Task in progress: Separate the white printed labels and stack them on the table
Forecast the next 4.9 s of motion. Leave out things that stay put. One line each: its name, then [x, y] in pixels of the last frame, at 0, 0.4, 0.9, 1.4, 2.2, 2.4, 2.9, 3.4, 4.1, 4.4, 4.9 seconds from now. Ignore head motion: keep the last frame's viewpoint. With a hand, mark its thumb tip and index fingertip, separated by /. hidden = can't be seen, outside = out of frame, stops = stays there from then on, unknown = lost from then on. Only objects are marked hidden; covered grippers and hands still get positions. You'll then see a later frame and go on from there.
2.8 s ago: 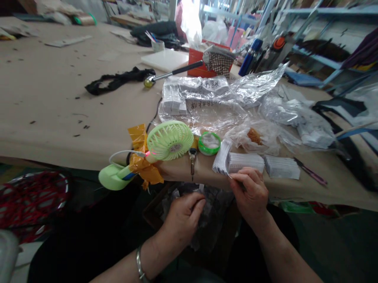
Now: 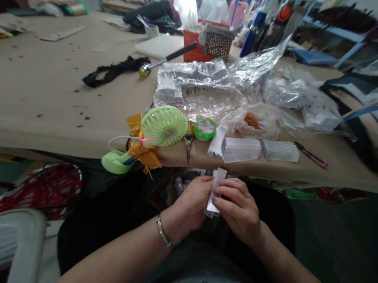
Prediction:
white printed labels: [215, 193] [209, 192] [208, 196] [208, 197] [206, 199] [205, 200] [206, 212] [201, 209] [194, 188] [190, 180] [188, 174]
left hand: [228, 181]/[226, 185] [217, 178]/[215, 184] [215, 181]/[219, 186] [215, 182]/[219, 189] [215, 187]/[217, 194] [214, 186]/[217, 195] [216, 196]/[219, 205] [211, 193]/[213, 206] [199, 185]/[203, 197] [195, 182]/[198, 192] [185, 170]/[191, 174]
right hand: [223, 201]/[215, 204] [211, 203]/[203, 205] [224, 184]/[225, 178] [218, 181]/[220, 186] [212, 186]/[207, 172] [212, 186]/[207, 172] [214, 204]/[204, 193] [206, 196]/[201, 184] [198, 182]/[200, 182] [194, 178]/[196, 184] [191, 170]/[192, 175]

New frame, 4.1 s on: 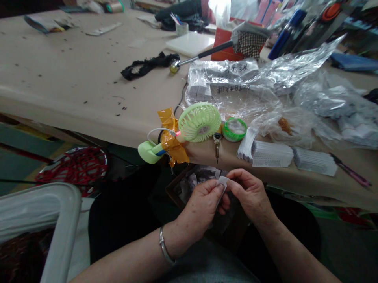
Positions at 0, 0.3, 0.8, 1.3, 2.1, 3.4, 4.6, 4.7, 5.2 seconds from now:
white printed labels: [221, 186] [217, 177] [216, 171] [215, 169] [217, 171] hidden hidden hidden hidden
left hand: [228, 184]/[231, 196] [222, 181]/[225, 190] [214, 167]/[218, 172] [212, 166]/[216, 171] [212, 169]/[217, 174] [228, 188]/[233, 192] [254, 181]/[261, 187] [257, 182]/[264, 187] [260, 185]/[260, 187]
right hand: [226, 181]/[227, 181] [222, 176]/[223, 182] [219, 168]/[219, 173] [220, 165]/[219, 169] [220, 171]/[218, 170] [253, 161]/[252, 163] [266, 187]/[260, 188] [257, 197]/[252, 201] [257, 201]/[255, 195]

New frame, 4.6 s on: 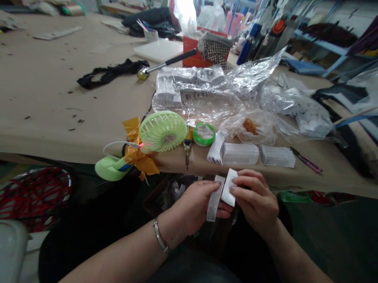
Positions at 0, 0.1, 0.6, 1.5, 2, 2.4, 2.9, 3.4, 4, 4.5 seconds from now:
white printed labels: [215, 199] [218, 201] [217, 204] [220, 203] [208, 203] [209, 211] [210, 219] [204, 214] [192, 201] [187, 181]
left hand: [223, 185]/[230, 190] [225, 186]/[232, 191] [228, 189]/[230, 191] [230, 195]/[233, 196] [219, 188]/[221, 193] [219, 193]/[224, 204] [223, 203]/[223, 217] [219, 199]/[219, 208] [199, 192]/[202, 208] [183, 178]/[189, 182]
right hand: [234, 190]/[228, 192] [226, 202]/[221, 207] [227, 206]/[223, 200] [233, 204]/[227, 207] [213, 210]/[206, 213] [223, 198]/[219, 186] [217, 207]/[208, 197] [212, 201]/[206, 185] [196, 187]/[197, 191] [190, 178]/[189, 183]

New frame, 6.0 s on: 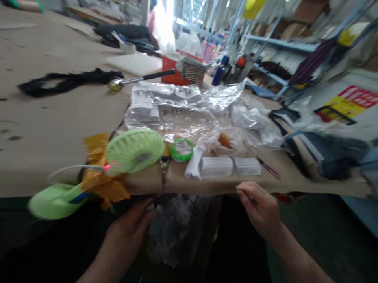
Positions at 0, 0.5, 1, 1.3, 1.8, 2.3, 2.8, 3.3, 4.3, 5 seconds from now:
pink-handled thread snips: [269, 168] [271, 165] [222, 206] [197, 205] [190, 196] [184, 191] [180, 192] [180, 192] [181, 191] [177, 195]
left hand: [155, 212]/[158, 204] [129, 209]/[134, 206] [143, 191]/[162, 167] [150, 187]/[166, 157] [155, 185]/[169, 159] [155, 183]/[167, 158] stops
right hand: [243, 194]/[238, 193] [269, 166]/[270, 169] [228, 217]/[222, 207] [201, 210]/[197, 208] [195, 201]/[190, 198] [192, 195]/[186, 192] [190, 197]/[184, 197] [190, 195]/[185, 195] [191, 196]/[185, 193] [183, 199]/[180, 198]

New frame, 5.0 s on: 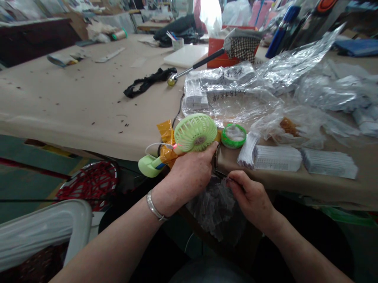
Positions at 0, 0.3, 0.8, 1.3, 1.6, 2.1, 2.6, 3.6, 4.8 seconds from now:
pink-handled thread snips: [226, 178] [224, 178] [227, 180] [224, 175] [224, 174] [224, 174] [227, 175] [231, 176] [230, 171]
right hand: [232, 183]/[228, 182] [229, 182]/[226, 181] [231, 186]/[226, 181] [232, 183]/[223, 174] [234, 182]/[224, 174] [234, 181]/[224, 173] [238, 186]/[229, 174] [235, 182]/[231, 180] [231, 175]/[233, 183]

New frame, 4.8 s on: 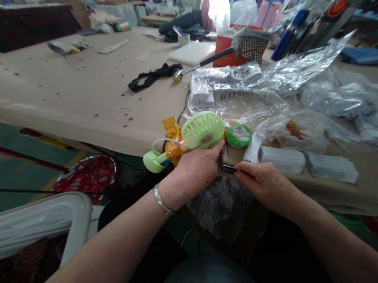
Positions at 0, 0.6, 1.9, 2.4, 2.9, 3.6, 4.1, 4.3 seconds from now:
pink-handled thread snips: [235, 170] [233, 171] [228, 175] [228, 177] [228, 179] [221, 174] stops
right hand: [236, 174]/[237, 182] [232, 177]/[229, 181] [227, 180]/[223, 175] [227, 182]/[223, 176] [227, 185]/[223, 181] [219, 179]/[215, 175] stops

